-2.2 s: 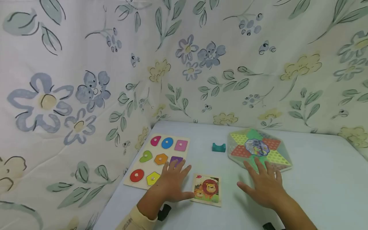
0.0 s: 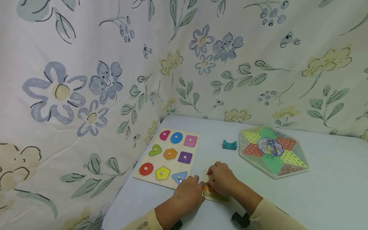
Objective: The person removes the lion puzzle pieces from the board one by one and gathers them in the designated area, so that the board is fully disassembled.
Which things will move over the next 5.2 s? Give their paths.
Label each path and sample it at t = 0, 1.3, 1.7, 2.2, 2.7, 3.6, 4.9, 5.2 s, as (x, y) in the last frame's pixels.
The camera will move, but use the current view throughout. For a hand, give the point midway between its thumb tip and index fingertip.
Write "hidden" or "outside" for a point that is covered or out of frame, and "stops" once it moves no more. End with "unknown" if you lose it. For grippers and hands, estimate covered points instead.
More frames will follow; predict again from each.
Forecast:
cream jigsaw corner piece with red spot: (209, 174) (209, 175) (224, 171) (239, 183) hidden hidden (240, 183) (240, 183)
jigsaw piece with top of lion mane: (218, 178) (218, 178) (218, 178) (218, 178) (218, 178) (217, 176) (251, 181) (254, 186)
right hand: (208, 181) (209, 178) (224, 173) (240, 181) (233, 180) (212, 184) (248, 180) (254, 186)

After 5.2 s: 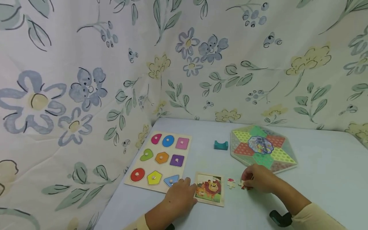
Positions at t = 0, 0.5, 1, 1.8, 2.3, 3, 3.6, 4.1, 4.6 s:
jigsaw corner piece with dark leaf and mane: (217, 181) (217, 181) (217, 180) (216, 178) (227, 179) (261, 189) stops
right hand: (244, 185) (231, 182) (213, 187) (214, 181) (225, 176) (260, 187) (257, 187) (228, 186) (214, 192)

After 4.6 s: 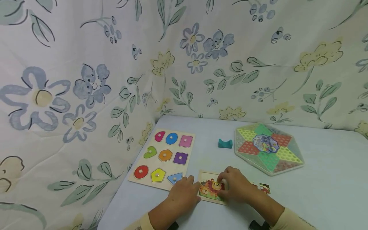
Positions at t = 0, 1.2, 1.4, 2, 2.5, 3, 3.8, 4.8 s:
jigsaw piece with lion face: (219, 187) (218, 186) (218, 185) (220, 184) (230, 184) (260, 194) (265, 201) hidden
left hand: (200, 195) (208, 197) (208, 196) (208, 197) (209, 197) (210, 197) (207, 197) (208, 210)
right hand: (218, 191) (217, 191) (217, 190) (220, 186) (231, 184) (261, 195) (267, 202) (215, 187)

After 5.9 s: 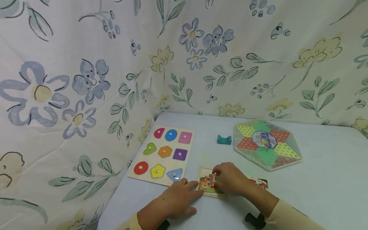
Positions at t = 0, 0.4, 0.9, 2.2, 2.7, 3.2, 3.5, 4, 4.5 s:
red-brown lion mane jigsaw piece: (212, 180) (239, 178) (252, 193) hidden hidden hidden hidden hidden (249, 195)
jigsaw piece with cub head and leaves: (204, 180) (204, 180) (204, 180) (204, 180) (203, 179) (203, 178) (203, 178) (204, 175) (228, 178)
right hand: (213, 181) (238, 181) (252, 199) (220, 186) (202, 183) (202, 183) (201, 183) (204, 178) (227, 179)

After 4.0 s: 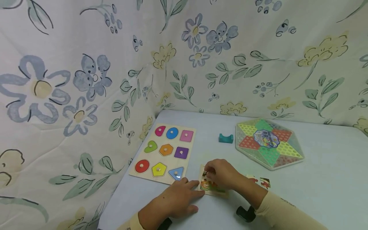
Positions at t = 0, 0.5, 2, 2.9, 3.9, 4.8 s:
jigsaw piece with cub head and leaves: (206, 174) (230, 177) hidden hidden hidden (240, 190)
green grass jigsaw corner piece: (221, 189) (221, 189) (221, 189) (221, 186) (241, 190) (273, 212)
right hand: (206, 177) (230, 179) (222, 187) (220, 189) (241, 187) (269, 206)

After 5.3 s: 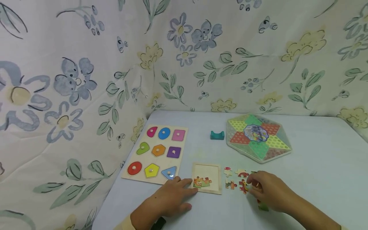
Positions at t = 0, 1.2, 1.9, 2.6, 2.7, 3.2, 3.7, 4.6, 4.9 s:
jigsaw piece with lion body and grass: (206, 183) (205, 182) (223, 182) (245, 200) (245, 200) (243, 200) hidden hidden hidden
right hand: (248, 191) (203, 185) (223, 184) (245, 205) (246, 206) (244, 202) (217, 188) (196, 186) (196, 185)

